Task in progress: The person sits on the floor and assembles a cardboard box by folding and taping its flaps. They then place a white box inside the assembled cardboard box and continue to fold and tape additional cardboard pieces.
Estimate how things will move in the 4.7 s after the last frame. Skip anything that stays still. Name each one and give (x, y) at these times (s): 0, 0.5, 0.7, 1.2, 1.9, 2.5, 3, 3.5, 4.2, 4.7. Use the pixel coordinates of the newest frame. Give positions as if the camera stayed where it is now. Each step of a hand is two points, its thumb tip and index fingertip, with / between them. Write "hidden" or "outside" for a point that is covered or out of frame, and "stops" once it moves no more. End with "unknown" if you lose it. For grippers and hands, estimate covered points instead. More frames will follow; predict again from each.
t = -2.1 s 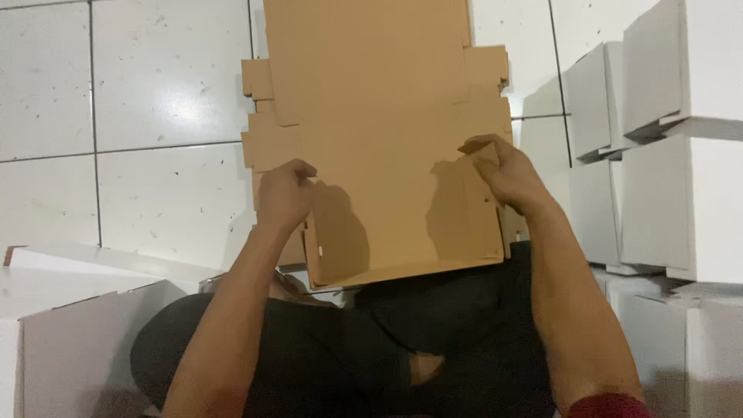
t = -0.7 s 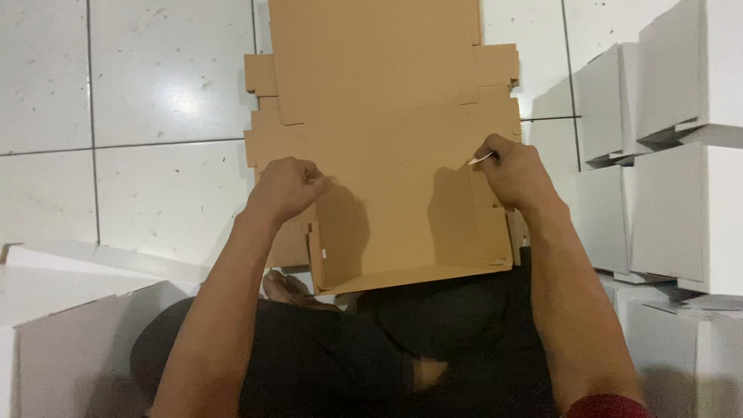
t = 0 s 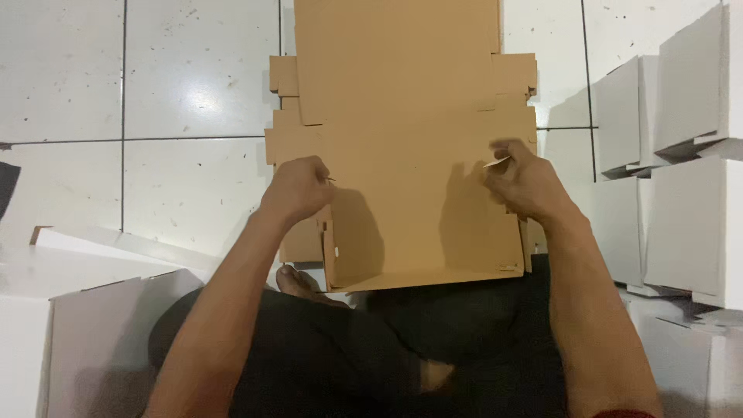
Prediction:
brown cardboard box with lid: (409, 145) (405, 142) (404, 142) (410, 132) (398, 144) (394, 155) (392, 148) (394, 148) (394, 148) (387, 142)
left hand: (327, 192)/(324, 177) (290, 142)/(262, 147) (288, 153)/(264, 139) (352, 119)/(346, 81) (355, 212)/(353, 199) (513, 180)/(468, 168) (486, 178)/(478, 170) (486, 174)/(478, 176) (483, 170)/(481, 182) (465, 162)/(468, 162)
right hand: (479, 181)/(488, 152) (532, 127)/(531, 130) (523, 130)/(551, 122) (498, 99)/(507, 99) (452, 194)/(460, 187) (451, 226)/(453, 196) (509, 173)/(529, 151) (506, 171)/(506, 167) (492, 171)/(503, 163) (504, 168)/(505, 165)

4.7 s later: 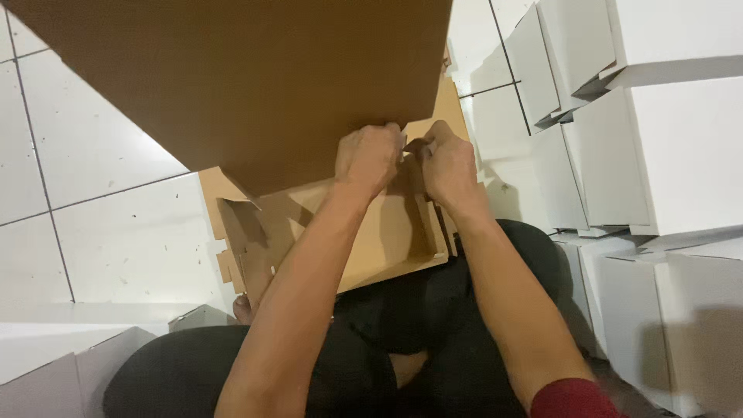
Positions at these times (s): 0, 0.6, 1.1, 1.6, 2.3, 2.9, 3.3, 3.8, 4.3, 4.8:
brown cardboard box with lid: (302, 151) (303, 153) (304, 155) (306, 156) (310, 165) (314, 151) (343, 140) (343, 139) (336, 145) (336, 144)
left hand: (384, 151)/(388, 150) (388, 151)/(391, 144) (386, 177)/(397, 145) (390, 183)/(405, 156) (411, 188)/(420, 162) (410, 220)/(401, 191) (251, 227)/(202, 198) (257, 233)/(244, 199) (248, 214)/(226, 179) (238, 213)/(213, 173)
right hand: (424, 147)/(426, 144) (430, 142)/(431, 144) (422, 136)/(419, 154) (409, 151)/(415, 159) (424, 144)/(411, 151) (401, 177)/(407, 173) (429, 145)/(432, 145) (357, 183)/(364, 166) (281, 209)/(297, 216) (286, 207)/(302, 214)

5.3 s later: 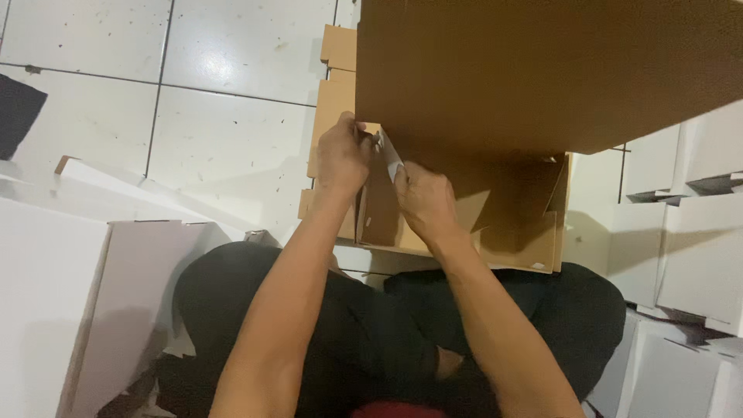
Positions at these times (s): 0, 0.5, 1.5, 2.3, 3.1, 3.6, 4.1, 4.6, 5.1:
left hand: (369, 139)/(363, 134) (368, 136)/(361, 135) (369, 125)/(364, 137) (359, 133)/(358, 144) (366, 133)/(362, 125) (368, 135)/(377, 132) (366, 134)/(374, 132) (370, 144)/(371, 138) (364, 133)/(362, 137)
right hand: (403, 172)/(410, 189) (402, 169)/(408, 182) (400, 172)/(406, 187) (401, 174)/(404, 190) (390, 173)/(390, 146) (399, 177)/(400, 156) (407, 175)/(404, 180) (400, 175)/(397, 171) (402, 177)/(398, 171)

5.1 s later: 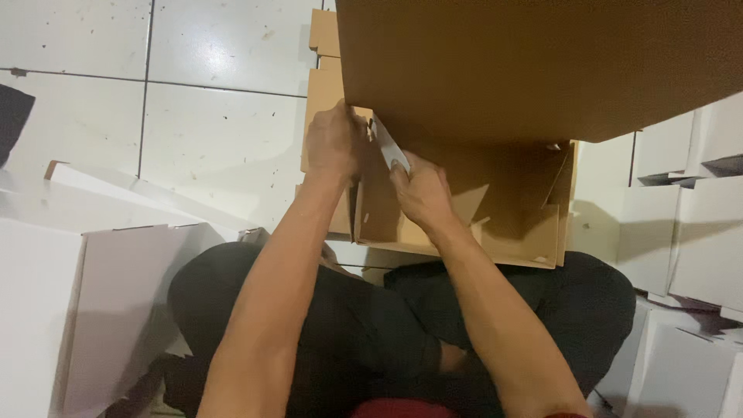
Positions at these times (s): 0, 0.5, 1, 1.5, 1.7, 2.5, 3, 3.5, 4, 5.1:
left hand: (355, 124)/(354, 129) (358, 122)/(360, 134) (356, 126)/(359, 127) (355, 123)/(359, 128) (355, 126)/(358, 134) (349, 133)/(358, 133) (352, 135)/(357, 128) (346, 134)/(356, 135) (352, 145)/(361, 134) (349, 144)/(360, 141)
right hand: (397, 169)/(393, 163) (399, 164)/(399, 177) (395, 162)/(396, 176) (392, 168)/(399, 186) (394, 171)/(402, 188) (392, 168)/(397, 192) (372, 165)/(379, 178) (384, 163)/(389, 186) (377, 164)/(384, 186) (380, 166)/(390, 193)

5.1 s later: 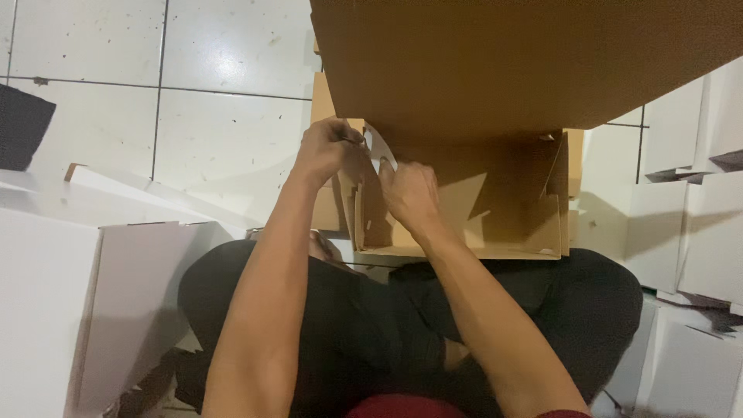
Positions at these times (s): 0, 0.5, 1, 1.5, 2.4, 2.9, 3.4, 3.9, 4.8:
left hand: (353, 144)/(364, 141) (353, 147)/(363, 144) (349, 137)/(353, 138) (353, 135)/(358, 130) (355, 142)/(360, 139) (353, 140)/(351, 136) (353, 136)/(357, 135) (345, 129)/(356, 129) (355, 139)/(343, 139)
right hand: (383, 165)/(394, 192) (389, 165)/(399, 188) (389, 169)/(396, 190) (384, 166)/(390, 180) (385, 171)/(396, 193) (387, 171)/(396, 193) (375, 172)/(374, 173) (379, 175)/(377, 161) (372, 172)/(376, 169)

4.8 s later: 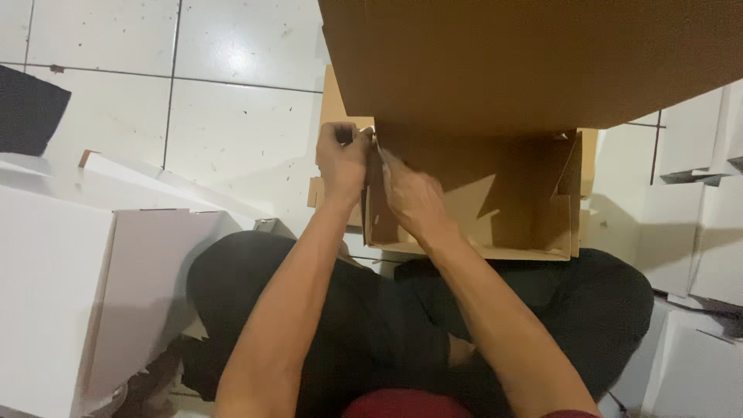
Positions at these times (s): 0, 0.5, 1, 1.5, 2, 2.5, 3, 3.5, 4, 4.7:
left hand: (366, 132)/(353, 131) (360, 132)/(359, 130) (362, 141)/(363, 146) (368, 135)/(366, 141) (367, 136)/(364, 143) (369, 145)/(368, 137) (370, 155)/(371, 132) (368, 144)/(366, 129) (376, 143)/(377, 132) (373, 147)/(377, 130)
right hand: (382, 165)/(386, 162) (381, 175)/(380, 164) (383, 192)/(390, 186) (385, 155)/(386, 178) (383, 151)/(388, 151) (377, 153)/(384, 167) (376, 178)/(381, 184) (406, 184)/(404, 176) (393, 152)/(399, 170) (381, 133)/(386, 154)

